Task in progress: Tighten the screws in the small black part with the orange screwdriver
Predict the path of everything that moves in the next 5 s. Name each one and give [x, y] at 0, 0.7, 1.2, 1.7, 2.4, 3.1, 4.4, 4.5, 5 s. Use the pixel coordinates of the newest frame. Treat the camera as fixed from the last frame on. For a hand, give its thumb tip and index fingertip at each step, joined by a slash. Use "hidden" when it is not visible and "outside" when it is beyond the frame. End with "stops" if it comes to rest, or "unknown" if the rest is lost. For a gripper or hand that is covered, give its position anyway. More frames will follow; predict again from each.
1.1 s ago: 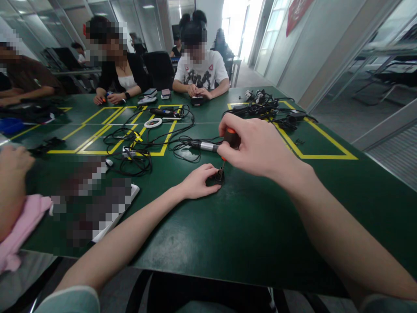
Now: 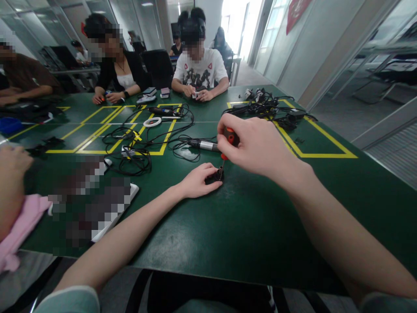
right hand: [219, 138]/[218, 138] [215, 138]/[220, 142] [220, 141]/[219, 140] [221, 139]/[219, 136] [212, 141]/[219, 142] [217, 143]/[218, 143] [225, 144]/[220, 143] [221, 144]/[220, 144] [220, 140]/[220, 142]

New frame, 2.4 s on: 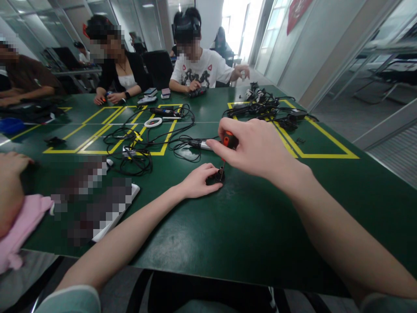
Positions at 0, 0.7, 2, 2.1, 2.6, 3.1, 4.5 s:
left hand: [222, 186]/[221, 180] [221, 186]/[221, 181] [222, 186]/[221, 180] [222, 186]/[221, 180] [221, 186]/[222, 178] [220, 185]/[227, 165] [218, 187]/[221, 181]
right hand: [213, 141]/[220, 142] [218, 144]/[219, 143] [225, 145]/[221, 143] [222, 144]/[221, 144] stops

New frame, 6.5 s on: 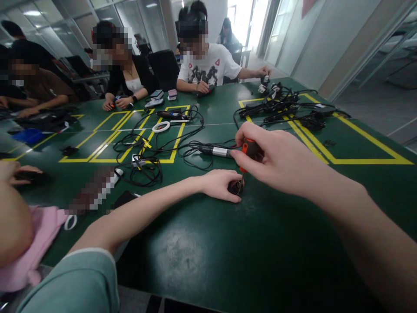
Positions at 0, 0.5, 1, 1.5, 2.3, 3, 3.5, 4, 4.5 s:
left hand: [236, 200]/[238, 190] [236, 201]/[239, 191] [230, 203]/[239, 192] [228, 194]/[244, 195] [236, 199]/[246, 192] [239, 198]/[242, 188] [239, 196]/[240, 187] stops
right hand: [233, 154]/[239, 150] [230, 152]/[240, 150] [240, 155]/[235, 144] [237, 153]/[238, 153] [233, 148]/[241, 155] [239, 154]/[233, 146] [224, 152]/[229, 149] [224, 162]/[231, 167] [231, 174]/[229, 165]

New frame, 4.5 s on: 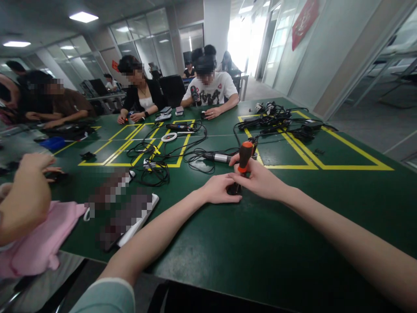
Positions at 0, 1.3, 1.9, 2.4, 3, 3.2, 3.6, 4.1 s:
orange and black screwdriver: [244, 159] [246, 161] [240, 159] [234, 156] [240, 159] stops
right hand: [231, 175]/[231, 168] [229, 186]/[242, 182] [231, 183]/[237, 184] [234, 180]/[227, 167] [232, 182]/[236, 177] [235, 180]/[236, 179] [238, 179]/[229, 155] [234, 183]/[236, 177]

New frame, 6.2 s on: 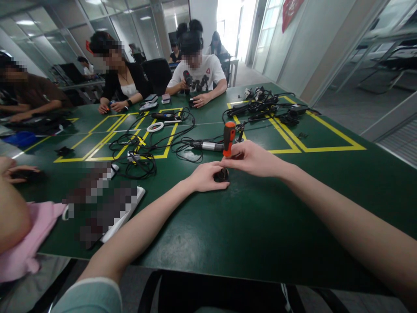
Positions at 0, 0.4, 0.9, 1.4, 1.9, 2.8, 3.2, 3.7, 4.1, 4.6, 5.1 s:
orange and black screwdriver: [228, 142] [229, 142] [226, 142] [234, 138] [241, 135] hidden hidden hidden hidden hidden hidden
small black housing part: [222, 176] [221, 176] [221, 176] [222, 175] [221, 173] [224, 167] [231, 167] [234, 171] stops
left hand: [228, 184]/[224, 179] [227, 184]/[225, 178] [228, 184]/[226, 178] [229, 185]/[223, 179] [229, 183]/[227, 178] [233, 178]/[230, 176] [233, 175]/[232, 169] [227, 170]/[228, 166] [226, 173]/[227, 168] [223, 173]/[229, 169] [218, 170]/[224, 166]
right hand: [219, 166]/[229, 171] [219, 167]/[217, 167] [221, 170]/[211, 154] [221, 159]/[214, 153] [232, 151]/[226, 143] [224, 183]/[220, 165] [231, 173]/[224, 163] [230, 175]/[224, 166] [229, 176]/[223, 169] [230, 177]/[226, 170] [232, 175]/[228, 169]

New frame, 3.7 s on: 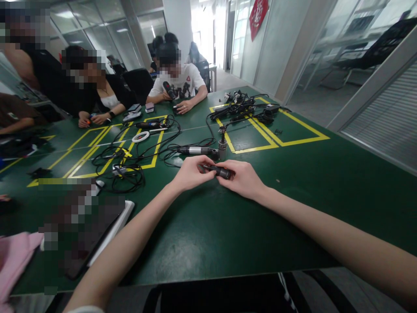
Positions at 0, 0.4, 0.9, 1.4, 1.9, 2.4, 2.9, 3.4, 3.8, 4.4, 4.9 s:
small black housing part: [222, 172] [222, 174] [222, 174] [222, 171] [222, 163] [221, 169] [220, 175] [220, 164] [215, 179] [207, 194] [208, 183]
left hand: [215, 173]/[215, 168] [215, 175]/[215, 171] [212, 176]/[217, 171] [207, 174]/[213, 169] [212, 176]/[214, 179] [198, 181]/[199, 183] [199, 172]/[202, 175] [206, 178]/[209, 176] [204, 180]/[204, 181] [198, 179]/[200, 180] [209, 192]/[209, 187]
right hand: [218, 176]/[212, 169] [218, 178]/[212, 172] [219, 179]/[214, 172] [221, 176]/[216, 171] [218, 172]/[221, 163] [216, 176]/[219, 167] [214, 182]/[215, 173] [215, 171]/[215, 162] [209, 190]/[212, 178] [216, 178]/[227, 183] [220, 178]/[220, 175]

